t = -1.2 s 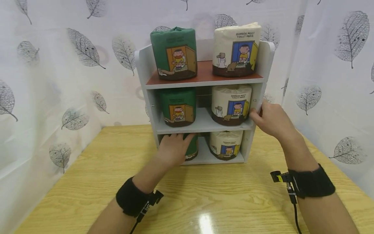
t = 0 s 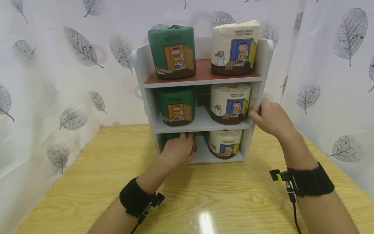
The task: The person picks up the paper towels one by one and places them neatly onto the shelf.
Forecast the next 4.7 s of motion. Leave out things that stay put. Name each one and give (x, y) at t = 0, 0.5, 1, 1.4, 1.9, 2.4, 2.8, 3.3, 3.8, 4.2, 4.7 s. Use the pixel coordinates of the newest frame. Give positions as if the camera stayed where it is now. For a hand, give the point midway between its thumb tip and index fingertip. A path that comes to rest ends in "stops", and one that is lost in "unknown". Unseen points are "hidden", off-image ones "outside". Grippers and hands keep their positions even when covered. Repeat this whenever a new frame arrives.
left hand: (193, 143) (189, 141) (196, 142) (192, 141) (190, 141) (189, 144) (194, 140) (190, 139) (188, 142) (190, 138) (152, 116)

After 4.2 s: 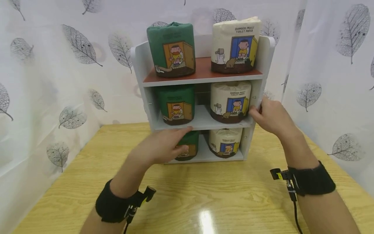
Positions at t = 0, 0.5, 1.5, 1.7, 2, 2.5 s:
left hand: (190, 137) (151, 115) (157, 121) stops
right hand: (258, 111) (257, 110) (253, 125) stops

